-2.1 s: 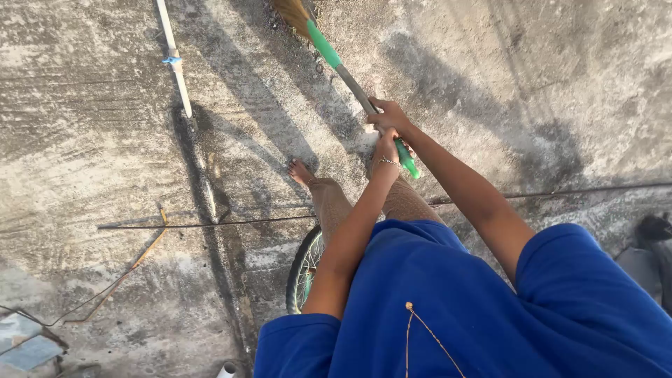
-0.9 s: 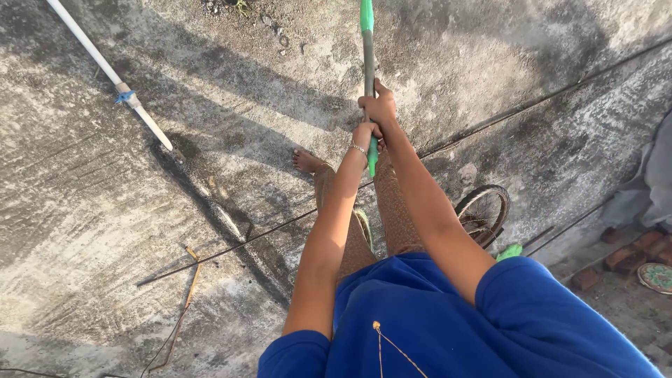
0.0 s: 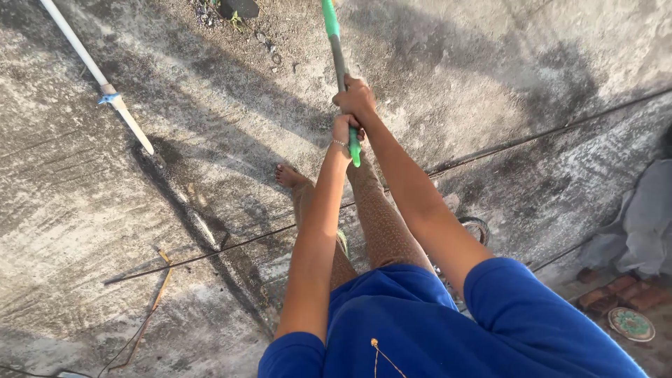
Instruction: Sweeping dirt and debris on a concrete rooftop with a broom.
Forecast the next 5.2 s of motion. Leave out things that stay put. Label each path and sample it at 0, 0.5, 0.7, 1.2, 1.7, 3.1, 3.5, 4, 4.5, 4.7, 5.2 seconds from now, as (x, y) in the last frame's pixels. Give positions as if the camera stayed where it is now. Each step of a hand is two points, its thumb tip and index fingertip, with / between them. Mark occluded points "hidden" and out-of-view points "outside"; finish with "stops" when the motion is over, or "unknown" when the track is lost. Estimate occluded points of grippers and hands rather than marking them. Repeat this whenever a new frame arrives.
grass broom with green and grey handle: (338, 57) (387, 1) (362, 5) outside outside outside outside outside outside outside outside
left hand: (356, 122)/(354, 125) (408, 86)/(407, 89) (394, 81)/(394, 85) (430, 39)/(430, 43) (436, 12)/(437, 13) outside outside outside outside outside outside
right hand: (338, 99)/(347, 78) (390, 55)/(399, 25) (376, 56)/(374, 32) (405, 6)/outside outside outside outside outside outside outside outside

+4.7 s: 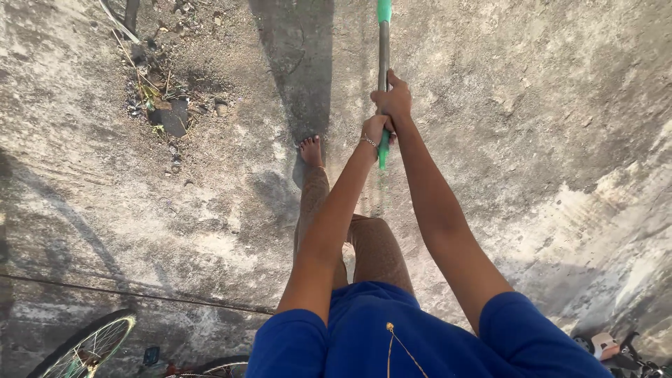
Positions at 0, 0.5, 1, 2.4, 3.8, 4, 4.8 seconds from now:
grass broom with green and grey handle: (384, 46) (324, 61) (356, 46) outside outside outside outside
left hand: (389, 122)/(389, 125) (384, 143)/(384, 139) (388, 121)/(387, 122) (450, 57)/(450, 57) (399, 39)/(400, 42) (431, 3)/outside outside
right hand: (375, 95)/(392, 68) (354, 124)/(350, 89) (361, 94)/(366, 62) (415, 26)/outside (352, 15)/outside outside outside

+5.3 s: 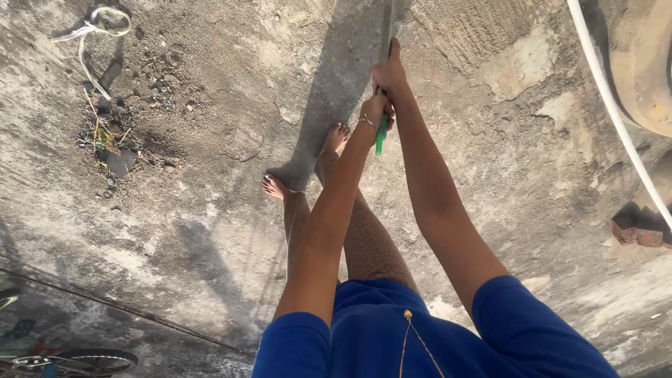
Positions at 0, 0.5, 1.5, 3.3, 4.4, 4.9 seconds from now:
grass broom with green and grey handle: (392, 23) outside outside outside outside outside
left hand: (390, 106)/(389, 110) (411, 111)/(410, 109) (407, 8)/(407, 9) outside (418, 19)/(418, 12) outside
right hand: (376, 70)/(397, 36) (385, 69)/(403, 25) outside outside outside outside

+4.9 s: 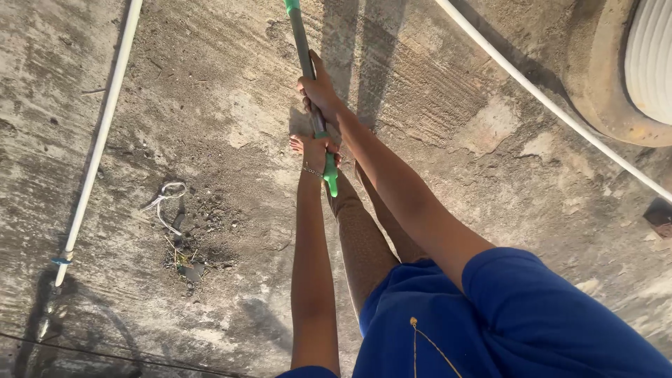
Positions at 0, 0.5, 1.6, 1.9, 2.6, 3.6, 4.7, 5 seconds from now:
grass broom with green and grey handle: (300, 38) (298, 6) outside outside outside (383, 86) (325, 44) (343, 56)
left hand: (334, 145)/(331, 143) (348, 112)/(347, 103) (404, 68)/(400, 64) (391, 50)/(389, 47) (437, 56)/(436, 52) (375, 73)/(374, 70) (376, 104)/(395, 115) (374, 111)/(391, 127)
right hand: (299, 84)/(309, 50) (309, 55)/(311, 14) (355, 11)/outside outside (387, 7)/outside (342, 39)/outside (347, 96)/(341, 59) (352, 92)/(357, 67)

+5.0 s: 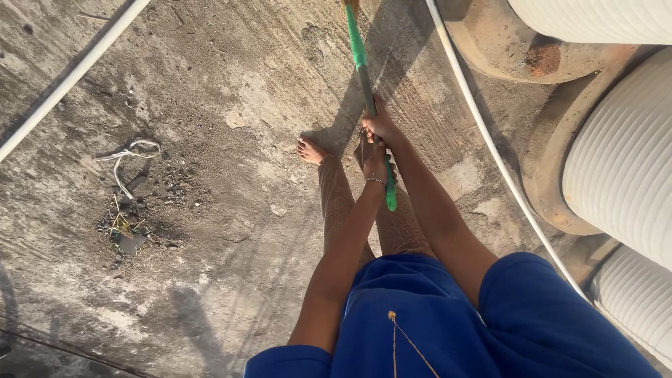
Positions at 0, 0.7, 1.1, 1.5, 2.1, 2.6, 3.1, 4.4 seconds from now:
grass broom with green and grey handle: (365, 82) (367, 23) (329, 70) (338, 59) (353, 73) (264, 129) (384, 60) (287, 164)
left hand: (380, 140)/(390, 159) (377, 75)/(389, 93) (372, 129)/(388, 122) (360, 118)/(373, 128) (381, 141)/(402, 159) (317, 172)/(328, 162) (392, 117)/(406, 133) (332, 206)/(347, 197)
right hand: (362, 116)/(372, 95) (363, 59)/(375, 23) (352, 112)/(342, 74) (350, 100)/(350, 62) (365, 115)/(368, 80) (292, 161)/(279, 129) (382, 95)/(395, 60) (312, 188)/(300, 156)

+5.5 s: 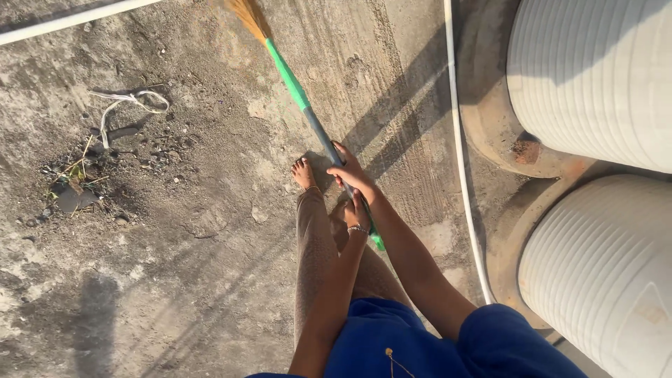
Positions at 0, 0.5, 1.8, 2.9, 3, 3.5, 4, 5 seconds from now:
grass broom with green and grey handle: (316, 126) (372, 84) (259, 107) (236, 131) (248, 134) (292, 116) (223, 149) (236, 160)
left hand: (356, 189)/(362, 201) (372, 130)/(379, 144) (274, 167)/(294, 182) (271, 190)/(291, 191) (287, 195)/(308, 196) (294, 161)/(307, 179) (261, 206)/(282, 214) (283, 217)/(307, 217)
right hand: (328, 171)/(332, 141) (362, 117)/(372, 97) (276, 151)/(275, 116) (266, 174)/(255, 142) (274, 178)/(265, 143) (298, 140)/(304, 111) (247, 190)/(241, 158) (260, 203)/(254, 168)

